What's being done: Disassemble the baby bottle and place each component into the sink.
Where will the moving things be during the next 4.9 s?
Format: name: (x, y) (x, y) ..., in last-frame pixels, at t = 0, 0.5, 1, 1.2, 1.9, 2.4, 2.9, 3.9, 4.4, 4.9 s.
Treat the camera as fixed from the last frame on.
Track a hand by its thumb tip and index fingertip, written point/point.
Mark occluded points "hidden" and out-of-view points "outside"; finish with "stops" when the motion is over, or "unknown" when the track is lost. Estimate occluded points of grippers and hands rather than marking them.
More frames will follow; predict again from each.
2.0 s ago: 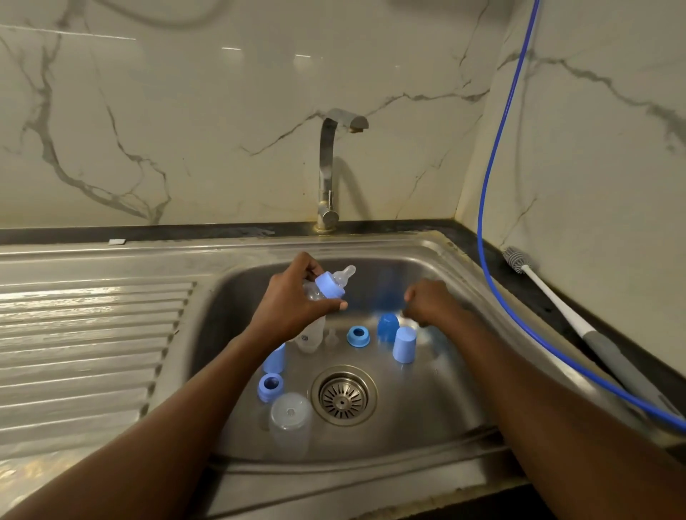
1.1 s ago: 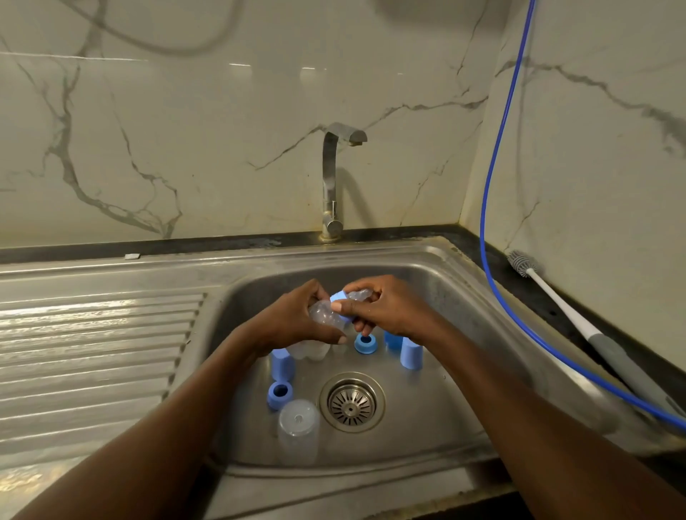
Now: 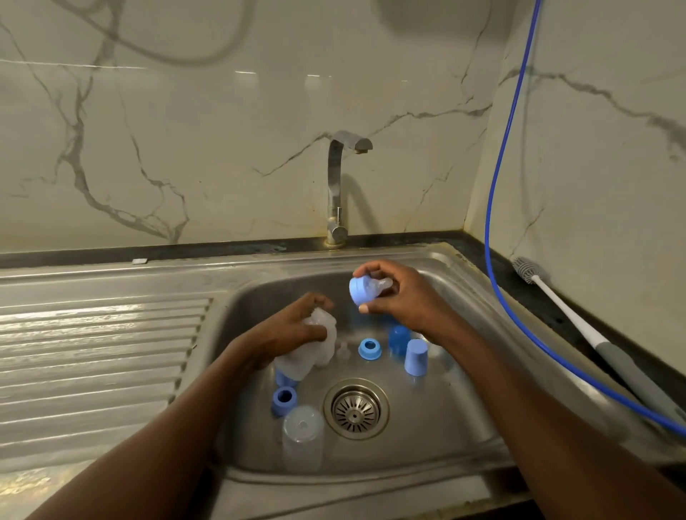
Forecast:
clear baby bottle body: (304, 345) (310, 341) (328, 324) (322, 327) (331, 302) (342, 306) (342, 298) (325, 309) (332, 311) (333, 312)
blue screw ring: (362, 289) (342, 296) (354, 280) (355, 284) (342, 287) (361, 292) (362, 282) (363, 301) (420, 392) (422, 391)
clear bottle nipple: (382, 285) (359, 289) hidden hidden hidden hidden hidden hidden hidden hidden
left hand: (328, 329)/(333, 306) (345, 301)/(349, 299) (362, 286)/(357, 279) (364, 294)/(353, 277) (351, 286)/(341, 285) (375, 297)/(363, 279) (369, 289)/(359, 262) (366, 312)/(337, 261) (369, 313)/(344, 268) (369, 314)/(345, 271)
right hand: (360, 313)/(357, 278) (346, 304)/(342, 277) (367, 254)/(360, 265) (369, 262)/(359, 269) (349, 274)/(346, 279) (375, 271)/(367, 285) (370, 262)/(361, 277) (364, 304)/(372, 301) (419, 396)/(437, 384) (433, 365)/(436, 370)

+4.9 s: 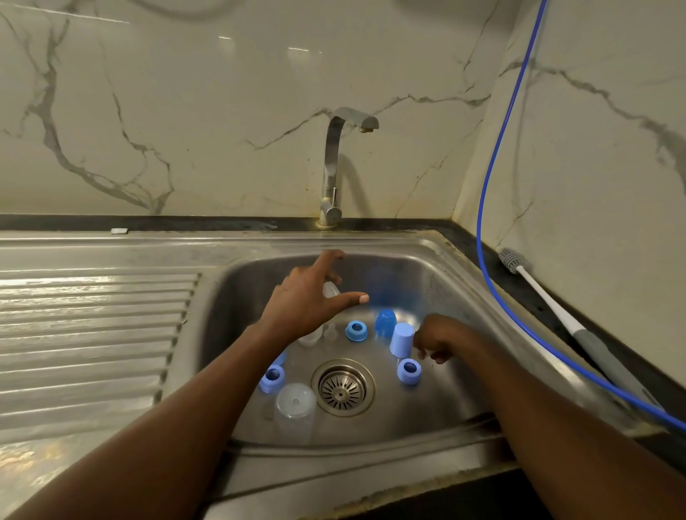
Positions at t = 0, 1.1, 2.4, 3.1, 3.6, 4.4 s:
clear baby bottle body: (329, 293) (331, 296) (399, 343) (438, 399) stops
left hand: (366, 295)/(342, 252) (367, 299)/(346, 260) (307, 250)/(297, 240) (314, 260)/(299, 242) (315, 265)/(300, 244) (327, 265)/(305, 232)
right hand: (420, 348)/(423, 353) (412, 379)/(423, 373) (406, 353)/(394, 317) (449, 411)/(433, 383) (420, 401)/(427, 366) (379, 287)/(396, 259)

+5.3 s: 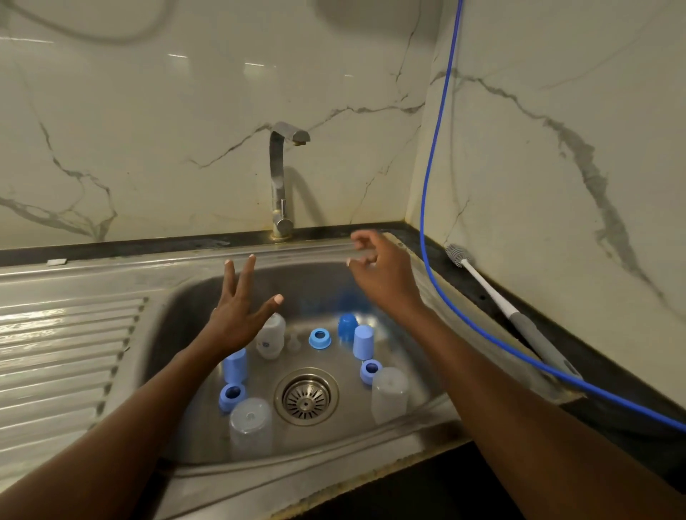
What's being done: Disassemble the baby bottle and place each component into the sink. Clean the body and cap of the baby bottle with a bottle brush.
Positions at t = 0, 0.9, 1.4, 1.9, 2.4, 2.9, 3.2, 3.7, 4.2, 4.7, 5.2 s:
grey and white bottle brush: (510, 311) (506, 274) (388, 290) (355, 308) (347, 285) (339, 277) (319, 286) (313, 304) (309, 304) (293, 301) (277, 317)
small clear bottle with cartoon print: (270, 337) (270, 337) (270, 337) (270, 337) (275, 333) (245, 285) (175, 263) (171, 266) (195, 267) (207, 270) (191, 239)
left hand: (281, 298)/(251, 253) (284, 312)/(259, 261) (278, 313)/(258, 271) (277, 330)/(265, 287) (281, 335)/(283, 297) (240, 268)/(247, 249) (169, 248)/(156, 238) (158, 251)/(152, 254) (186, 254)/(180, 252) (201, 249)/(199, 250) (174, 242)/(206, 241)
right hand: (353, 258)/(353, 236) (491, 277)/(499, 270) (367, 269)/(364, 270) (341, 295)/(338, 292) (329, 270)/(328, 250) (316, 271)/(324, 274) (310, 281)/(311, 291) (305, 301)/(310, 310) (293, 300)/(298, 309) (278, 294)/(273, 287) (263, 293)/(240, 281)

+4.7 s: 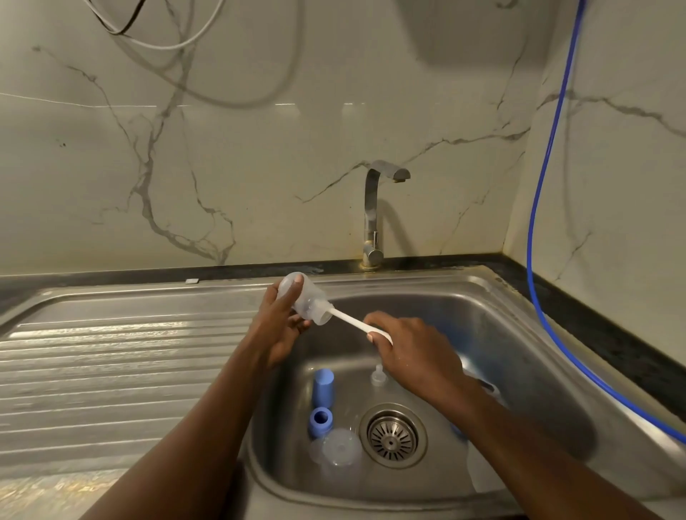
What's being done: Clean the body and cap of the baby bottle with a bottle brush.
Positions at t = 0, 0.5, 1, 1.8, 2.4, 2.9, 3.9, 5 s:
grey and white bottle brush: (388, 338) (375, 354) (363, 359) (359, 368) (361, 359) (364, 365) (363, 371) (360, 347)
small clear bottle with cartoon print: (305, 298) (296, 270) (298, 297) (294, 298) (293, 295) (288, 290) (290, 293) (284, 282)
left hand: (302, 279)/(299, 279) (282, 273)/(306, 271) (295, 268)/(314, 284) (275, 273)/(303, 283) (286, 270)/(303, 284) (270, 266)/(309, 277) (285, 263)/(307, 277) (272, 271)/(294, 278)
right hand: (370, 328)/(365, 320) (358, 326)/(337, 313) (345, 336)/(326, 327) (338, 339)/(317, 328) (342, 337)/(318, 331) (340, 336)/(318, 323) (335, 340)/(319, 325) (346, 333)/(328, 308)

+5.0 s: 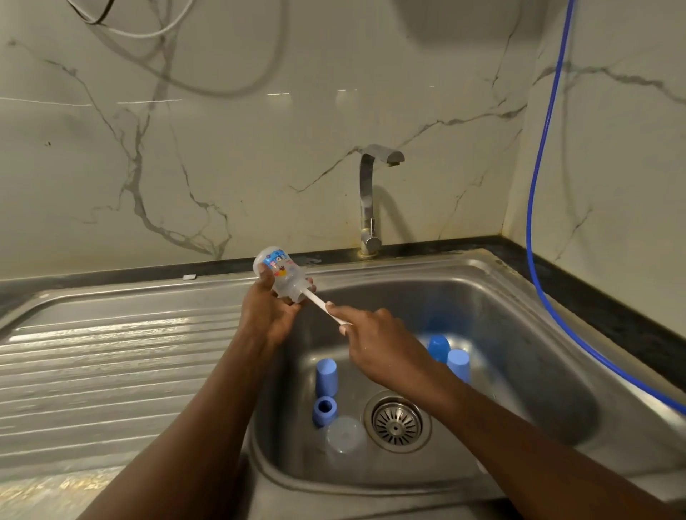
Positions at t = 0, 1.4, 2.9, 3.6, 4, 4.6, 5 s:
grey and white bottle brush: (360, 335) (357, 355) (371, 344) (374, 350) (379, 335) (375, 346) (385, 331)
small clear bottle with cartoon print: (281, 273) (275, 274) (286, 265) (281, 268) (264, 267) (260, 266) (265, 272)
left hand: (269, 263)/(291, 269) (285, 267)/(287, 266) (289, 262)/(305, 267) (290, 264)/(297, 269) (277, 266)/(283, 270) (263, 267)/(279, 273) (270, 271)/(257, 258)
right hand: (346, 321)/(326, 298) (336, 334)/(321, 310) (337, 332)/(347, 340) (346, 322)/(347, 336) (351, 333)/(360, 336) (351, 321)/(335, 346) (364, 316)/(348, 277)

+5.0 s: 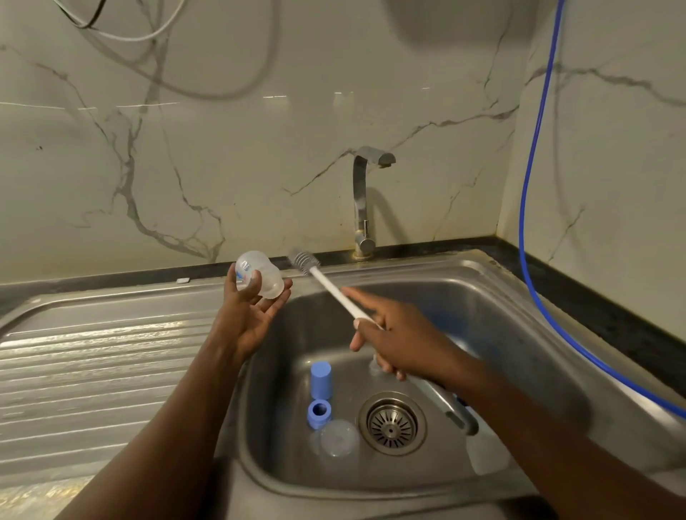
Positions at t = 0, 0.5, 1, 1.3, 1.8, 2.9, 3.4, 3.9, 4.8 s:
grey and white bottle brush: (377, 332) (362, 336) (365, 338) (361, 340) (364, 337) (361, 337) (361, 339) (356, 353) (367, 338)
small clear bottle with cartoon print: (258, 274) (283, 273) (279, 282) (282, 278) (288, 284) (287, 286) (288, 290) (265, 289) (274, 286)
left hand: (263, 274)/(250, 261) (285, 274)/(274, 255) (285, 272)/(286, 266) (282, 270)/(294, 270) (293, 280)/(286, 272) (284, 273)/(304, 275) (284, 277)/(289, 275) (256, 279)/(267, 277) (273, 281)/(285, 276)
right hand: (356, 318)/(340, 279) (343, 318)/(328, 284) (343, 322)/(328, 288) (340, 324)/(325, 292) (342, 324)/(329, 290) (344, 326)/(329, 295) (343, 329)/(324, 297) (334, 345)/(309, 312) (346, 331)/(324, 297)

